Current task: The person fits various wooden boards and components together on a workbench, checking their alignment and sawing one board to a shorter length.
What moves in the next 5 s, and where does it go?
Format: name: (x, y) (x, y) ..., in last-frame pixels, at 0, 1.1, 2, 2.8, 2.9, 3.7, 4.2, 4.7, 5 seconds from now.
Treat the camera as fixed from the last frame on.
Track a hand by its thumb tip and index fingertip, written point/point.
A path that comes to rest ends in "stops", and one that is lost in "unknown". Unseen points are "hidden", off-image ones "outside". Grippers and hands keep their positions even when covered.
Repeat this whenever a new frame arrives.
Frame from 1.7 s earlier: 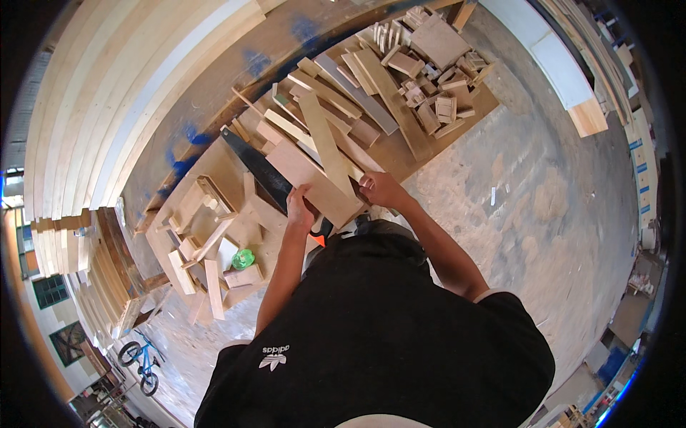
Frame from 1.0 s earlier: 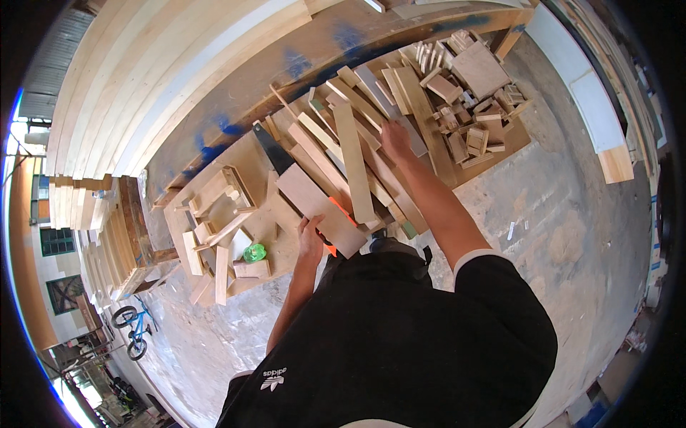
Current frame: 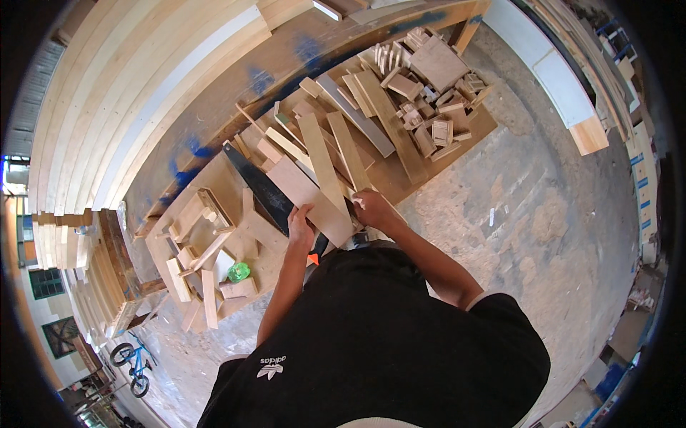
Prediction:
wide rectangular wooden board: (309, 200) (275, 212) (278, 222) (292, 217) (291, 217) (283, 226) (283, 229) (286, 221) (287, 215)
long flat pale plywood strip: (324, 167) (340, 164) (341, 165) (358, 163) (363, 149) (380, 142) stops
short tan wooden slat: (348, 152) (350, 154) (362, 148) stops
narrow white-faced wooden strip: (303, 159) (303, 159) (303, 159) (303, 159) (303, 159) (303, 159) (310, 162) (308, 159) (333, 147)
left hand: (310, 205)/(308, 201) (272, 215)/(277, 215) (274, 223)/(277, 223) (289, 219)/(291, 219) (289, 219)/(292, 219) (280, 228)/(283, 227) (280, 230)/(281, 230) (282, 222)/(286, 221) (284, 216)/(287, 216)
right hand: (355, 205)/(357, 199) (371, 199)/(380, 195) (376, 204)/(385, 196) (384, 180)/(387, 185) (385, 175)/(386, 181) (363, 197)/(364, 184) (360, 185)/(360, 181) (366, 190)/(359, 186) (375, 191)/(371, 186)

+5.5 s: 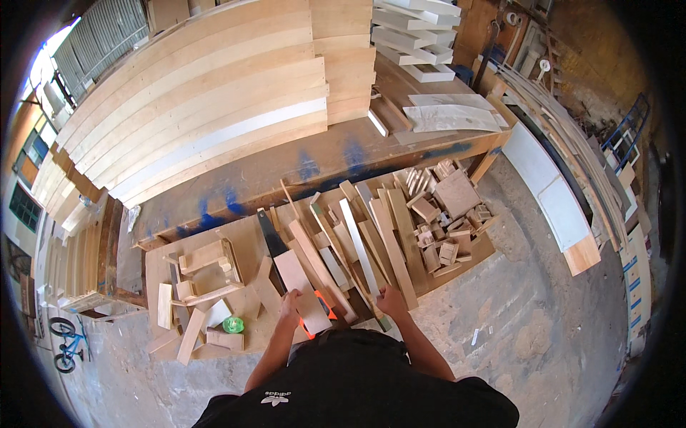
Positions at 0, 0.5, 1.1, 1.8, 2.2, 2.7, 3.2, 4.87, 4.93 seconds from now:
wide rectangular wooden board: (302, 291) (297, 295) (290, 305) (289, 306) (293, 307) (297, 306) (304, 295) (314, 276) (302, 270)
long pinkish wooden batten: (323, 271) (316, 266) (339, 253) (346, 254) (348, 259) stops
long thin wooden stick: (298, 218) (298, 218) (298, 218) (298, 218) (311, 250) (310, 249) (320, 256) (212, 295) (208, 290)
left hand: (298, 292)/(300, 293) (294, 296)/(294, 297) (286, 305)/(288, 307) (286, 306)/(288, 308) (291, 307)/(291, 307) (294, 307)/(294, 307) (300, 293)/(302, 294) (170, 281)/(179, 277) (173, 281)/(180, 275)
right hand: (379, 297)/(382, 291) (338, 307)/(345, 299) (365, 288)/(371, 297) (360, 292)/(366, 280) (339, 305)/(339, 298) (336, 307)/(341, 297) (352, 309)/(351, 306) (313, 292)/(330, 274) (301, 291)/(319, 271)

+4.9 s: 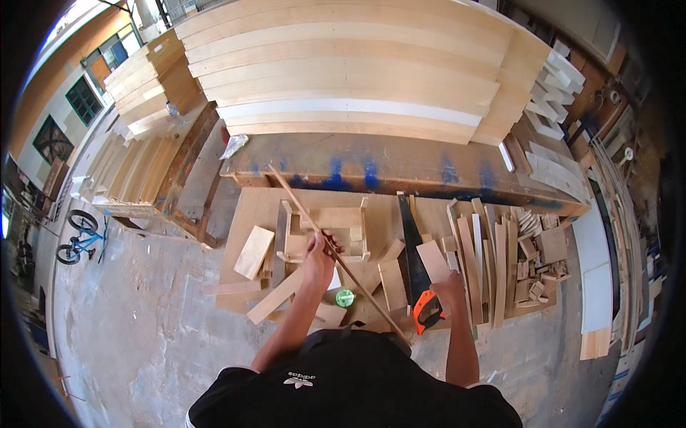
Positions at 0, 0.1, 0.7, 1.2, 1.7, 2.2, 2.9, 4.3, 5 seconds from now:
wide rectangular wooden board: (437, 270) (435, 261) (378, 225) (377, 217) (364, 215) (356, 216) (356, 220) (318, 260) (324, 259)
long thin wooden stick: (337, 257) (334, 251) (336, 222) (343, 221) (346, 226) (342, 226) (346, 232) (380, 276) (374, 265)
left hand: (314, 231)/(326, 229) (318, 232)/(328, 228) (329, 231)/(331, 227) (336, 239)/(336, 233) (339, 247)/(340, 239) (338, 245)/(339, 238) (342, 249)/(344, 242) (325, 273)/(334, 267) (322, 275)/(330, 278)
right hand: (432, 285)/(451, 273) (429, 281)/(448, 268) (370, 245)/(375, 233) (370, 237)/(371, 229) (360, 235)/(361, 225) (353, 234)/(355, 224) (354, 237)/(358, 227) (328, 267)/(327, 261) (332, 267)/(331, 264)

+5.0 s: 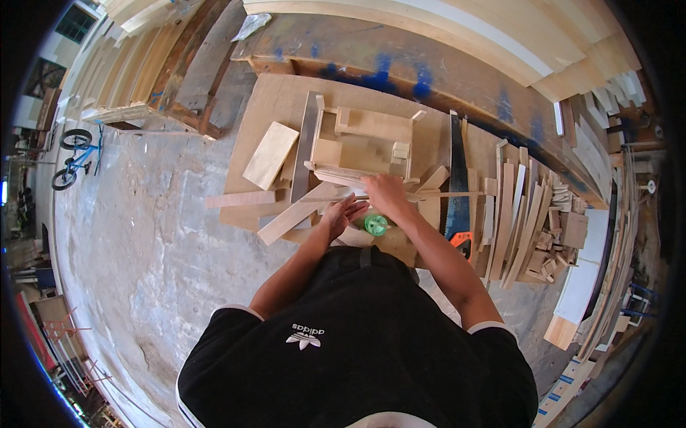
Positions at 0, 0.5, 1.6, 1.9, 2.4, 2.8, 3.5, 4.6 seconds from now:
wide rectangular wooden board: (359, 179) (361, 178) (357, 200) (377, 210) (366, 210) (368, 188) (363, 177) (360, 176)
long thin wooden stick: (413, 195) (411, 193) (417, 193) (437, 210) (468, 203) (451, 212) (450, 197) (421, 183)
left hand: (350, 194)/(358, 197) (345, 178)/(352, 181) (330, 178)/(344, 185) (345, 180)/(367, 182) (338, 185)/(356, 187) (348, 178)/(353, 183) (342, 171)/(347, 174) (340, 175)/(346, 176)
right hand: (368, 189)/(367, 185) (369, 188)/(369, 183) (385, 199)/(378, 193) (423, 205)/(418, 198) (468, 204)/(463, 196) (439, 204)/(437, 196) (429, 191)/(425, 184) (410, 184)/(401, 177)

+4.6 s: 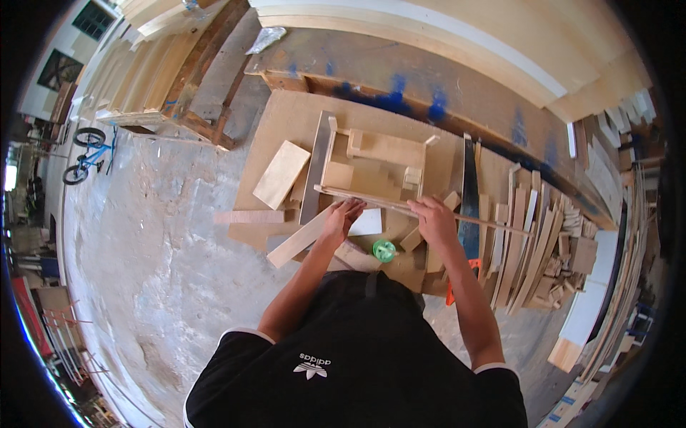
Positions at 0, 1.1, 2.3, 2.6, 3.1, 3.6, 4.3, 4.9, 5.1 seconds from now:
wide rectangular wooden board: (370, 200) (361, 200) (365, 195) (367, 195) (369, 194) (369, 195) (393, 221) (450, 234) (472, 239)
long thin wooden stick: (431, 211) (429, 214) (426, 221) (423, 224) (426, 224) (436, 230) (464, 227) (523, 303) (523, 303)
left hand: (350, 199)/(356, 200) (345, 198)/(351, 201) (349, 194)/(352, 194) (352, 193)/(355, 193) (353, 190)/(353, 190) (347, 192)/(350, 190) (364, 209)/(372, 208) (435, 217)/(445, 211) (472, 236)/(479, 233)
right hand: (420, 212)/(411, 204) (417, 217)/(407, 208) (407, 211)/(407, 212) (409, 212)/(410, 214) (408, 209)/(410, 210) (418, 215)/(416, 212) (451, 212)/(453, 208) (459, 264)/(457, 251) (467, 271)/(469, 259)

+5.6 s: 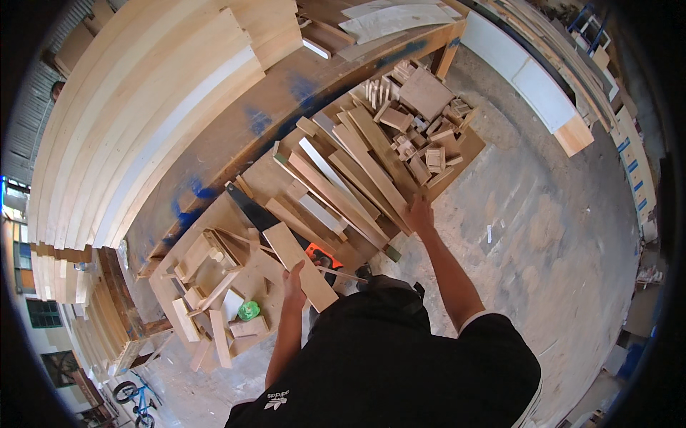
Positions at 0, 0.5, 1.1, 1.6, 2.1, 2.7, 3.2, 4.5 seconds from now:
wide rectangular wooden board: (300, 266) (303, 269) (307, 255) (312, 238) (319, 218) (317, 251) (298, 261) (301, 245)
long olive-brown plank: (387, 153) (384, 149) (348, 167) (306, 208) (325, 190) (339, 196) (338, 198) (334, 190)
left hand: (304, 260)/(306, 256) (306, 264)/(304, 260) (308, 246)/(304, 245) (308, 223)/(314, 225) (336, 203)/(331, 210) (321, 249)/(319, 248) (301, 257)/(299, 258) (309, 240)/(308, 242)
right hand: (406, 206)/(413, 197) (406, 196)/(417, 182) (383, 215)/(390, 204) (350, 255)/(354, 239) (360, 240)/(364, 224) (359, 245)/(369, 236) (359, 223)/(366, 223) (321, 245)/(322, 231)

